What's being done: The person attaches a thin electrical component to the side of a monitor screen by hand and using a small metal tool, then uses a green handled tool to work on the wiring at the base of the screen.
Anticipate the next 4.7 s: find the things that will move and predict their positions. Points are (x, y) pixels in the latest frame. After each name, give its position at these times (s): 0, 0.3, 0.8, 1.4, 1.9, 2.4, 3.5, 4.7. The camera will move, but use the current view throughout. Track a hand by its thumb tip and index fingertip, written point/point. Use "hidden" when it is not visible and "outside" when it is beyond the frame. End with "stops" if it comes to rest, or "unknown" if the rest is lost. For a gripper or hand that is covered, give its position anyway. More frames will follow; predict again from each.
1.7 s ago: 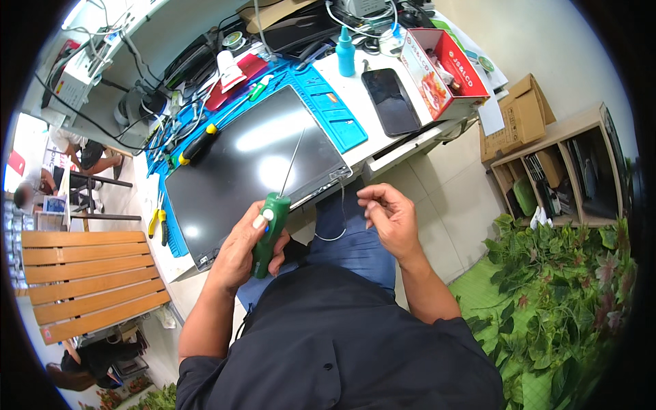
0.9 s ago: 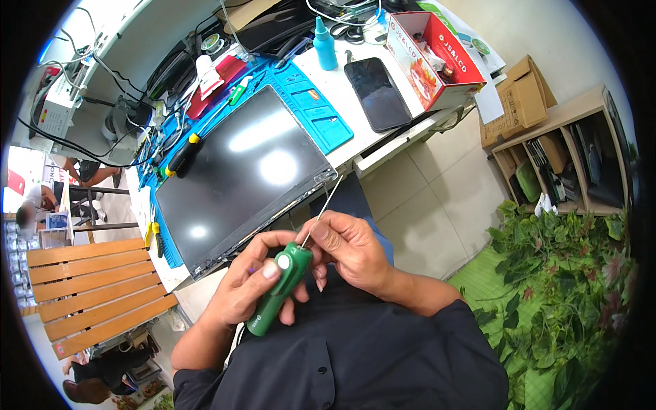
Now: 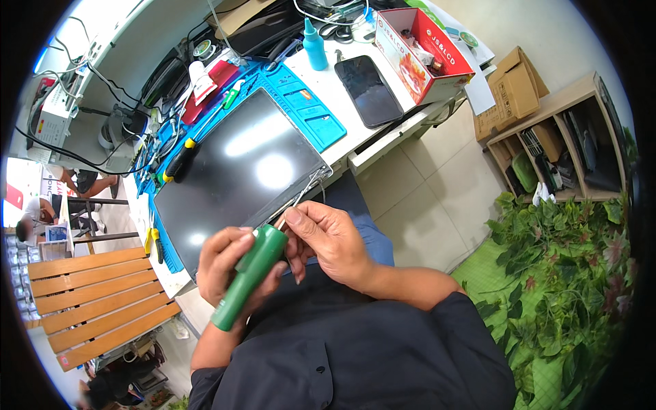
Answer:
green-handled rotary tool with thin metal rod: (255, 266) (240, 245) (253, 241) (259, 240) (266, 246) (269, 249) stops
left hand: (280, 261)/(247, 235) (266, 240)/(237, 212) (275, 237)/(258, 209) (281, 237)/(265, 211) (284, 238)/(275, 218) (280, 236)/(281, 223) (281, 242)/(288, 230) (282, 239)/(284, 231)
right hand: (295, 211)/(284, 233) (348, 185)/(340, 193) (336, 169)/(321, 185) stops

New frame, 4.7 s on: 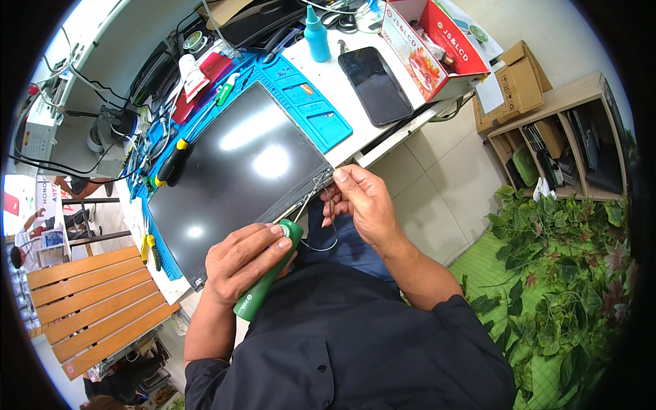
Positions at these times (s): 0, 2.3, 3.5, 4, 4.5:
left hand: (285, 246)/(287, 241) (287, 246)/(265, 226) unknown
right hand: (341, 168)/(327, 186) (341, 170)/(326, 185) (341, 170)/(327, 184) (341, 170)/(327, 185) (313, 216)/(299, 194)

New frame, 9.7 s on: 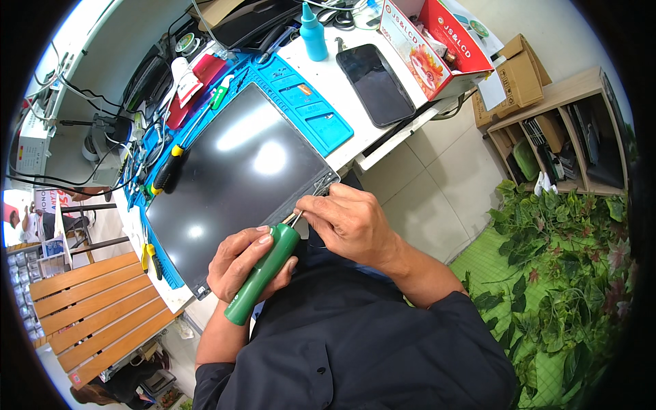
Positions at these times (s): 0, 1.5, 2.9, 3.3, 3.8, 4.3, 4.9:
green-handled rotary tool with thin metal rod: (270, 263) (269, 263) (236, 317) (231, 330) (177, 352) (186, 349) (195, 347)
left hand: (294, 257)/(268, 236) (294, 257)/(266, 236) (257, 328)/(243, 288) (241, 344)/(232, 306) (187, 362)/(165, 332) (197, 348)/(174, 333) (206, 342)/(180, 334)
right hand: (306, 214)/(305, 205) (306, 214)/(306, 205) (353, 296)/(355, 300) (360, 312)/(356, 321) (305, 312)/(310, 311) (204, 314)/(206, 314) (199, 297)/(197, 309)

